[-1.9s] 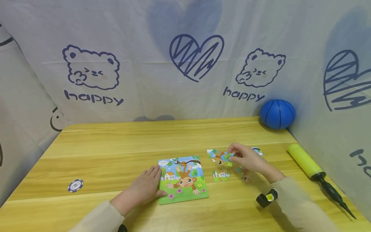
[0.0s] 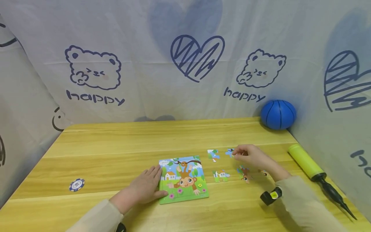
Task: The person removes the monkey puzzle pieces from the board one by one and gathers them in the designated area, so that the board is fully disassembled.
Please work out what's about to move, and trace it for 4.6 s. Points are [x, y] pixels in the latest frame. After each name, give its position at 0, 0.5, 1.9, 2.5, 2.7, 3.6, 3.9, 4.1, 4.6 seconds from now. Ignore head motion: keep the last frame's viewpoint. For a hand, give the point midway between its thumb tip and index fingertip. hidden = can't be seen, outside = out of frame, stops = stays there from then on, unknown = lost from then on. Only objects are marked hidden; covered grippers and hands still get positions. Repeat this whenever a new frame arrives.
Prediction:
green corner puzzle piece with two flowers: [169, 192] [169, 192] [169, 191] [170, 185] [184, 177] [228, 203] stops
right hand: [229, 154] [192, 170] [170, 182] [173, 174] [184, 173] [223, 189] [224, 190] [223, 189] [201, 183]

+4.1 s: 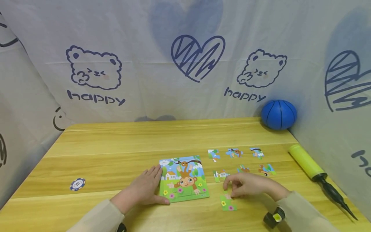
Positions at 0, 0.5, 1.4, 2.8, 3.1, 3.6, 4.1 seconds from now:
green puzzle piece with pink flower: [184, 191] [184, 191] [184, 191] [205, 184] [227, 187] [254, 199] [256, 199]
right hand: [223, 189] [202, 183] [188, 185] [208, 174] [229, 177] [252, 187] [254, 188]

